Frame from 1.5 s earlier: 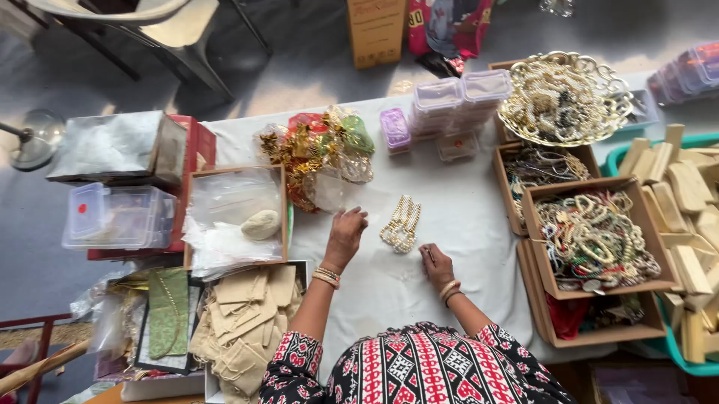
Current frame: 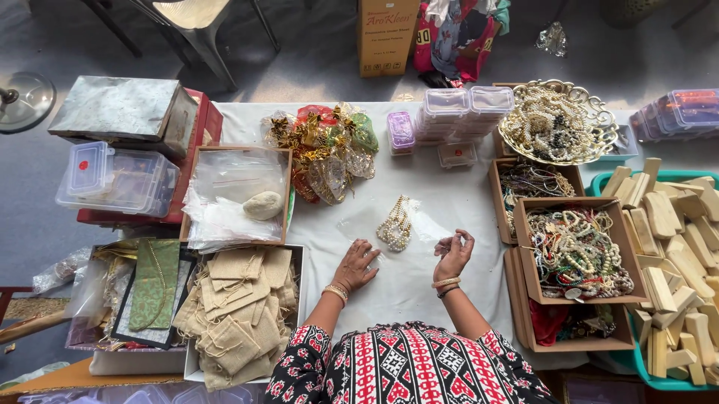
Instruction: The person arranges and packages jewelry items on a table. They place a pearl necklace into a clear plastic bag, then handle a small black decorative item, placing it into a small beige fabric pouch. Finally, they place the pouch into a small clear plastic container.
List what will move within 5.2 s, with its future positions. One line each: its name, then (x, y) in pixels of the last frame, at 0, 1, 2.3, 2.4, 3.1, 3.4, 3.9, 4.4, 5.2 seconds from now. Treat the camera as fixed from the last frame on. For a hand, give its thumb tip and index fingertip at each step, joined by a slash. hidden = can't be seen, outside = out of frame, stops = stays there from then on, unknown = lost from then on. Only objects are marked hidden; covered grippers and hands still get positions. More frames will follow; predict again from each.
clear plastic bag: (362, 229) (362, 214) stops
small clear plastic bag: (427, 223) (274, 240) hidden hidden hidden hidden hidden hidden hidden
small clear plastic bag: hidden hidden hidden hidden hidden hidden hidden (298, 192) (366, 208)
left hand: (377, 269)/(379, 249) (261, 260)/(211, 252) (276, 220)/(268, 217) (275, 219)/(267, 218) (273, 221)/(266, 220) (273, 222)/(266, 221) (277, 223)/(270, 222) (281, 224)/(273, 224) (283, 223)/(276, 222)
right hand: (458, 233)/(458, 230) (303, 230)/(292, 224) (301, 211)/(300, 183) (300, 208)/(302, 180) (300, 193)/(294, 185) (297, 188)/(288, 183) (297, 192)/(301, 191) (305, 196)/(305, 195) (388, 195)/(386, 198)

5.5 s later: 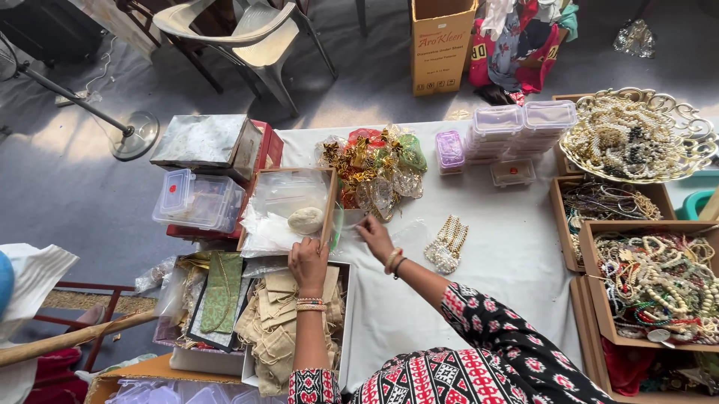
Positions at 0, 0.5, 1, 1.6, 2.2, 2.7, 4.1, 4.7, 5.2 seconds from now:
pearl and gold bead necklace: (446, 245) (446, 245) (446, 245) (446, 245) (443, 242) (437, 237) (428, 269) (425, 285) (430, 281)
clear plastic bag: (410, 238) (410, 238) (410, 238) (410, 238) (406, 245) (404, 251) (396, 256) (395, 255) (413, 266)
left hand: (328, 246)/(321, 245) (313, 239)/(311, 243) (325, 249)/(320, 253) (428, 286)/(419, 259) (418, 277)/(415, 276) (418, 282)/(414, 281) (411, 276)/(411, 271) (413, 263)/(410, 263) (420, 272)/(421, 263)
right hand: (357, 226)/(359, 228) (329, 243)/(329, 229) (351, 257)/(346, 238) (447, 242)/(457, 228) (445, 247)/(443, 231) (423, 259)/(425, 240) (428, 274)/(427, 260) (430, 295)/(416, 280) (422, 272)/(422, 263)

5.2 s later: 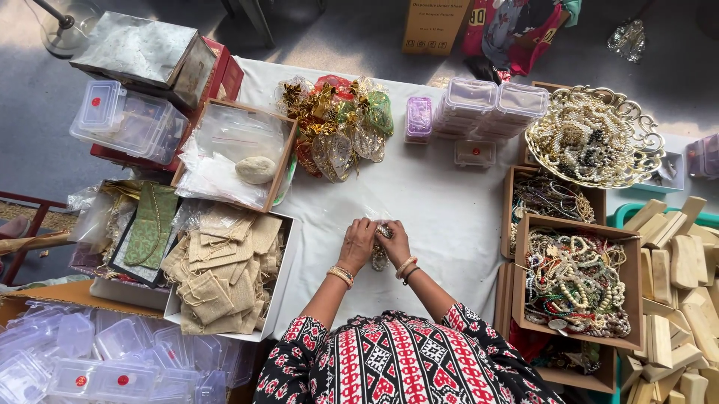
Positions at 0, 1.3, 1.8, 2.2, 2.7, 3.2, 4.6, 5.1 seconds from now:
pearl and gold bead necklace: (380, 245) (377, 225) (381, 228) (384, 229) (382, 230) (377, 234) (380, 231) (368, 233)
clear plastic bag: (366, 227) (364, 220) (377, 225) (384, 229) (383, 233) (374, 238) (377, 229) (370, 231)
left hand: (373, 234)/(376, 226) (373, 231)/(373, 226) (366, 217)/(360, 205) (386, 222)/(391, 214) (375, 209)/(377, 209) (376, 208)/(378, 209) (359, 248)/(356, 224) (362, 256)/(361, 230)
right hand: (376, 234)/(377, 226) (386, 224)/(385, 216) (388, 221)/(382, 218) (391, 220)/(387, 207) (414, 221)/(411, 214) (387, 219)/(386, 216) (401, 228)/(405, 224) (390, 231)/(385, 228)

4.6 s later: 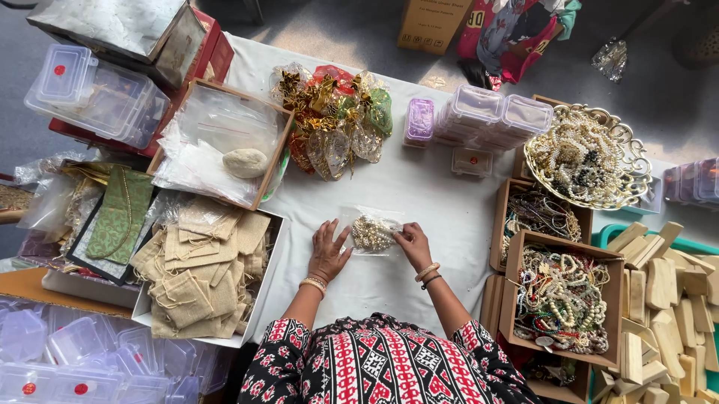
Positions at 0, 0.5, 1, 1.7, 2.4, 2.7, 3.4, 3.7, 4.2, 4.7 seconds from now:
pearl and gold bead necklace: (372, 233) (359, 235) (354, 231) (355, 230) (353, 229) (349, 221) (351, 223) (355, 232) (356, 229) (372, 225)
clear plastic bag: (371, 232) (364, 235) (360, 231) (359, 229) (360, 230) (357, 225) (362, 227) (369, 233) (369, 230) (375, 222)
left hand: (350, 250)/(349, 225) (353, 258)/(355, 232) (353, 263)/(351, 234) (355, 259)/(357, 233) (358, 259)/(360, 232) (357, 261)/(366, 235) (358, 260)/(367, 234) (361, 228)/(360, 209) (366, 211)/(360, 210) (365, 207)/(365, 204)
right hand: (394, 232)/(397, 228) (382, 234)/(377, 230) (360, 247)/(364, 235) (376, 233)/(374, 225) (382, 228)/(380, 216) (379, 221)/(375, 210) (388, 240)/(391, 232) (384, 247)/(401, 242) (392, 236)/(406, 225) (397, 219)/(390, 214)

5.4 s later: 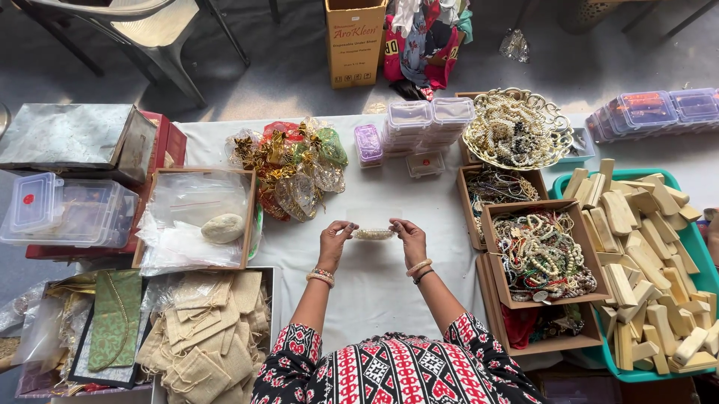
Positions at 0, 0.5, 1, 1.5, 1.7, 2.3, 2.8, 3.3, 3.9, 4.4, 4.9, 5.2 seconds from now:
pearl and gold bead necklace: (372, 235) (370, 238) (373, 236) (373, 229) (380, 228) (387, 234) (375, 234) stops
clear plastic bag: (372, 231) (370, 235) (373, 234) (373, 226) (380, 227) (387, 233) (375, 232) stops
gold and silver patterned fabric pouch: hidden hidden hidden hidden hidden hidden (73, 342) (73, 342) (67, 340) (63, 334) (28, 345) (49, 340)
left hand: (354, 224)/(357, 225) (352, 227)/(346, 214) (363, 227)/(356, 222) (352, 213)/(345, 205) (360, 214)/(357, 202) (391, 247)/(382, 217) (281, 294)/(284, 291) (85, 363)/(78, 353) (57, 365)/(53, 367) (56, 371)/(44, 360) (14, 379)/(19, 382) (22, 373)/(41, 364)
right hand: (394, 222)/(390, 219) (394, 229)/(386, 224) (387, 228)/(387, 227) (388, 228)/(395, 213) (390, 229)/(393, 215) (398, 235)/(397, 222) (400, 233)/(399, 219) (400, 233)/(401, 219) (404, 233)/(404, 219) (402, 228)/(399, 220) (397, 232)/(396, 222) (393, 233)/(392, 220)

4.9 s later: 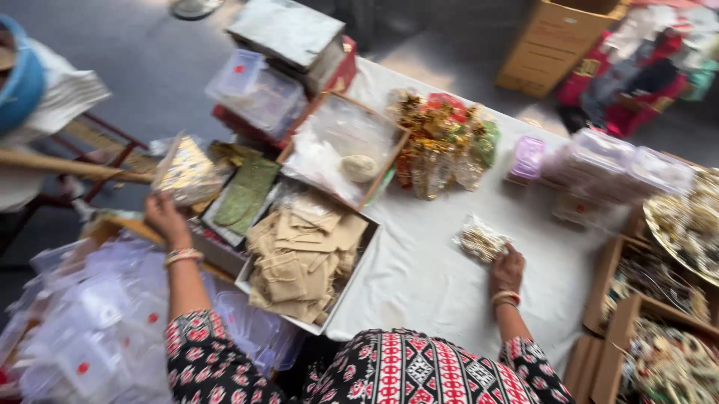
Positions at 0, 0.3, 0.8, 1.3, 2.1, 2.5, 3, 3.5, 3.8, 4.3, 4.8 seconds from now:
pearl and gold bead necklace: (481, 241) (481, 241) (481, 241) (481, 227) (475, 239) (504, 257) (461, 266) (465, 258) (462, 261) stops
clear plastic bag: (480, 239) (480, 239) (480, 239) (481, 225) (475, 237) (503, 253) (461, 264) (465, 257) (463, 259) stops
gold and silver patterned fabric pouch: (188, 172) (204, 177) (402, 194) (430, 218) (439, 215) (441, 218) (440, 215) (446, 213) (440, 221) (429, 220) (445, 221)
left hand: (165, 189)/(166, 194) (174, 189)/(186, 190) (384, 204)/(389, 189) (413, 230)/(404, 218) (441, 249)/(436, 247) (437, 240)/(432, 239) (442, 240)/(442, 236) (450, 244)/(451, 242) (463, 246)/(457, 233) (464, 232)/(457, 226) (477, 245)/(476, 242)
right hand: (502, 254)/(507, 244) (498, 252)/(504, 240) (500, 251)/(506, 239) (477, 235)/(502, 213) (470, 247)/(480, 234) (515, 267)/(524, 254) (473, 266)/(476, 253) (475, 258)/(481, 249) (470, 259)/(472, 249) stops

